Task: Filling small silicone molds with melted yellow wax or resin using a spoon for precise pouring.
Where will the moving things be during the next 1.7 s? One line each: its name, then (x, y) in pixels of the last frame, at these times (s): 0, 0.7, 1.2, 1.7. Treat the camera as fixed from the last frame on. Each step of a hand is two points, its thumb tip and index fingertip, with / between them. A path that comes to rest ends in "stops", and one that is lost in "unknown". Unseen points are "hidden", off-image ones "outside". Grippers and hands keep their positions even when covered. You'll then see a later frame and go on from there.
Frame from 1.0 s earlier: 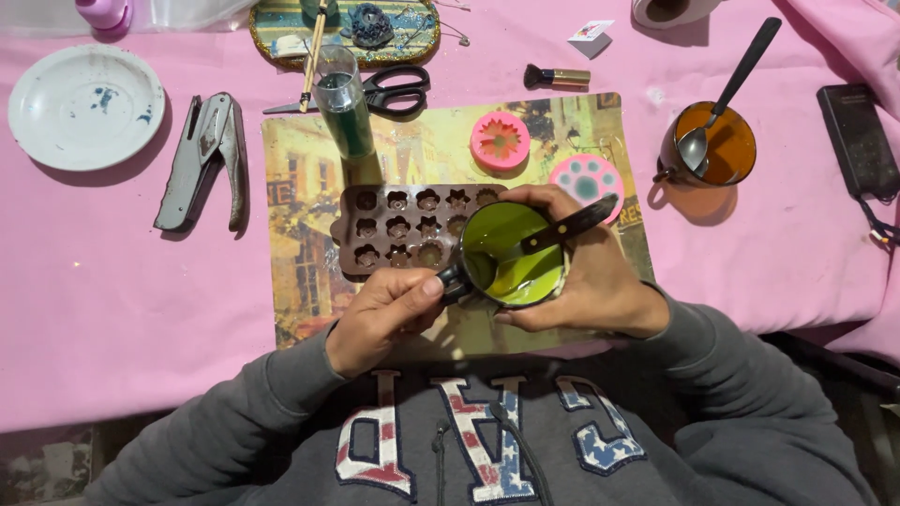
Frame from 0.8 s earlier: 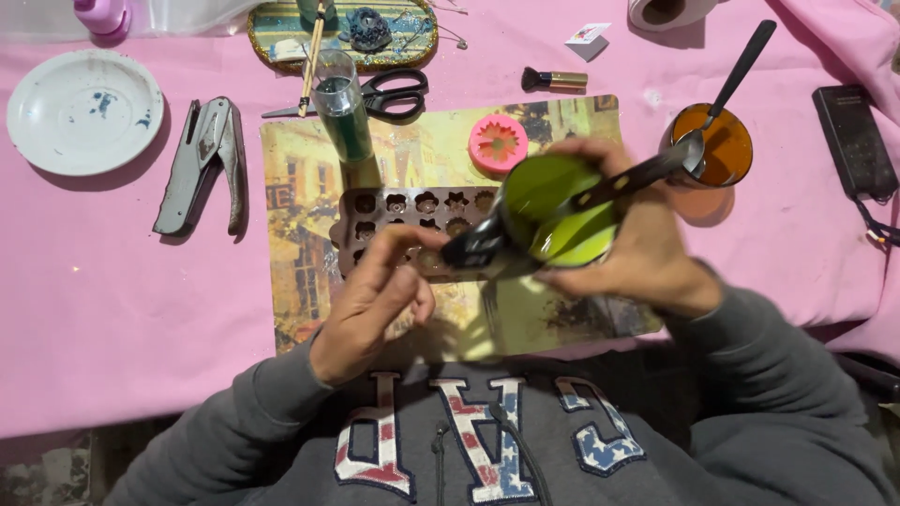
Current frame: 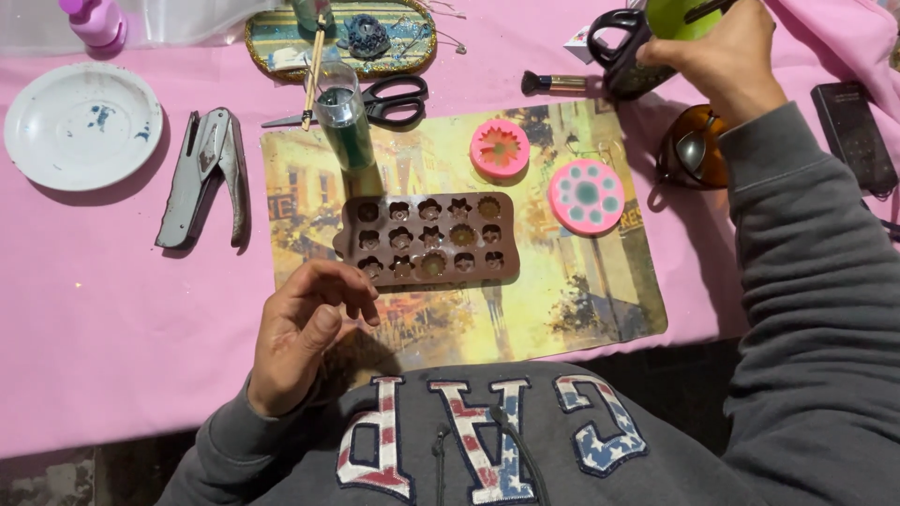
left hand: (339, 316)/(362, 285) (334, 294)/(347, 282) (317, 259)/(336, 210) (439, 201)/(455, 190)
right hand: (648, 51)/(685, 7) (662, 34)/outside (660, 91)/(729, 17) (514, 255)/(469, 233)

